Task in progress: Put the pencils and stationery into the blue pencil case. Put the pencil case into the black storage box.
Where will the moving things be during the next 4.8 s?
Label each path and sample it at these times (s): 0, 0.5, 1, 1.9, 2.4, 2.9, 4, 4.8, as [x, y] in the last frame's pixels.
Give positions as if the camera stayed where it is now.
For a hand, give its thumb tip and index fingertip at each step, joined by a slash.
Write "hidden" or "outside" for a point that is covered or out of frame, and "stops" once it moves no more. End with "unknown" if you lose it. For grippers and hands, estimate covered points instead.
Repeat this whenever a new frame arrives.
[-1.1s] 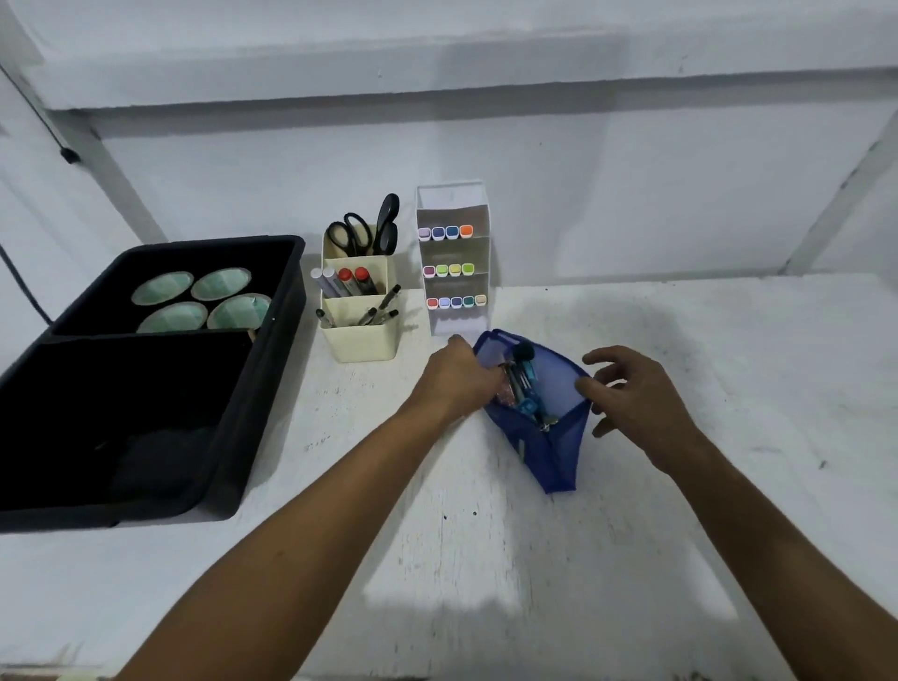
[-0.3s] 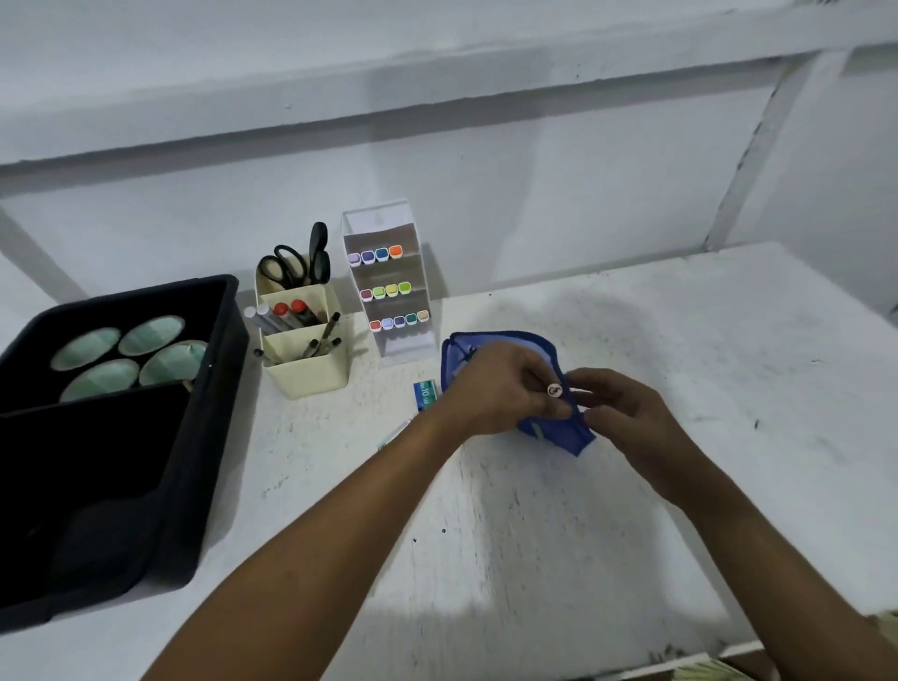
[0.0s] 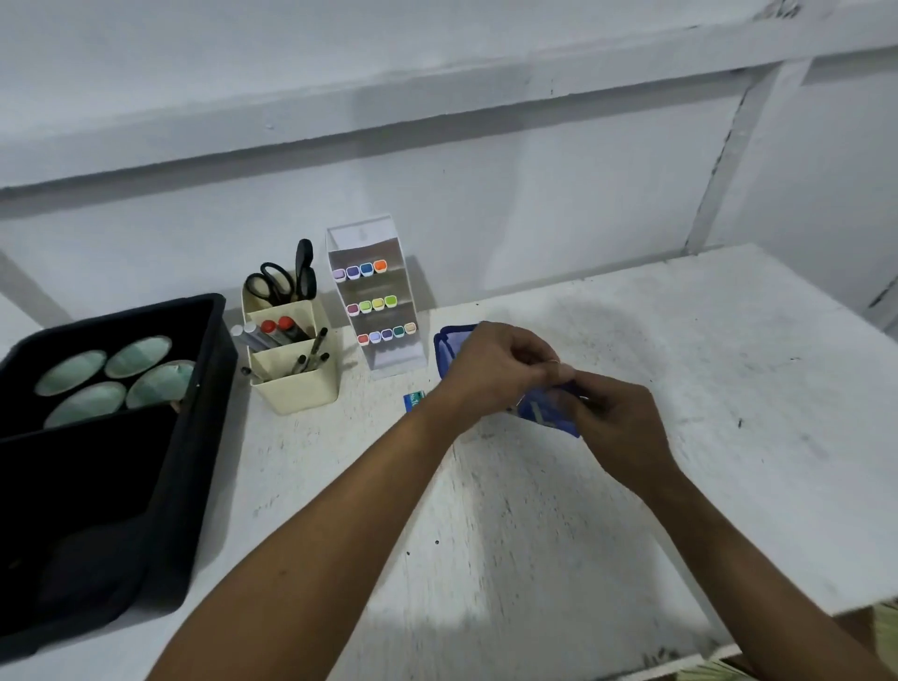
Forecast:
blue pencil case: [511, 385] [536, 389] [267, 388] [52, 549] [50, 556] [41, 557] stops
white and red eraser: [387, 453] [387, 453] [387, 453] [387, 453] [387, 453] [387, 453] [374, 445] [379, 395]
blue and green eraser: [414, 402] [414, 402] [414, 402] [414, 402] [414, 402] hidden [421, 416] [407, 352]
left hand: [567, 368]/[558, 370] [511, 322]/[505, 335] [153, 342]/[153, 365] outside [36, 562]/[31, 535] [267, 417]/[265, 389] [393, 456]/[368, 430] [386, 359]/[387, 354]
right hand: [552, 390]/[546, 362] [588, 359]/[576, 351] [370, 325]/[346, 323] [122, 501]/[127, 489] [91, 555]/[114, 519] [307, 417]/[303, 391] [407, 437]/[427, 407] [410, 358]/[405, 353]

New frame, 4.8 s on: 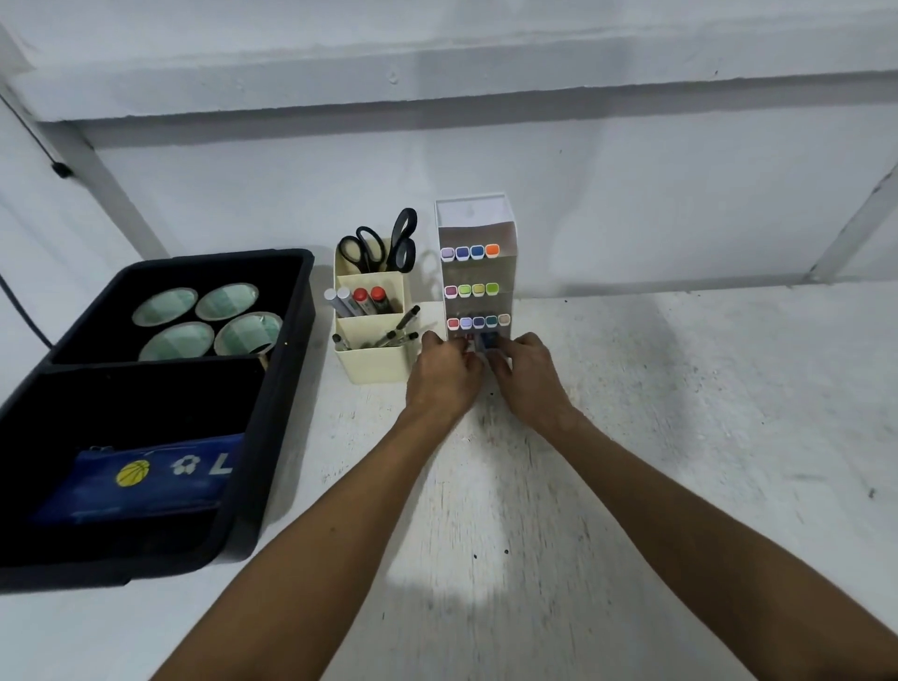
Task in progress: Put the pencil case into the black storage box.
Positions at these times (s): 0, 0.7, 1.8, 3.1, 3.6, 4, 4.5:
white and red eraser: [460, 386] [468, 346] [453, 343] hidden hidden hidden hidden
white marker rack: [477, 275] [477, 275] [472, 279] [449, 281] [434, 288] stops
black storage box: [147, 410] [147, 410] [147, 410] [147, 410] [141, 419] [182, 415] [213, 418]
left hand: [471, 348]/[470, 342] [458, 369]/[474, 344] [343, 339]/[360, 322] [330, 329]/[328, 305] [5, 387]/[19, 358] [16, 447]/[34, 423] [63, 449]/[75, 420]
right hand: [496, 351]/[489, 345] [498, 351]/[482, 349] [491, 302]/[488, 276] [460, 305]/[488, 267] [211, 372]/[216, 343] [266, 435]/[269, 372] [301, 444]/[305, 378]

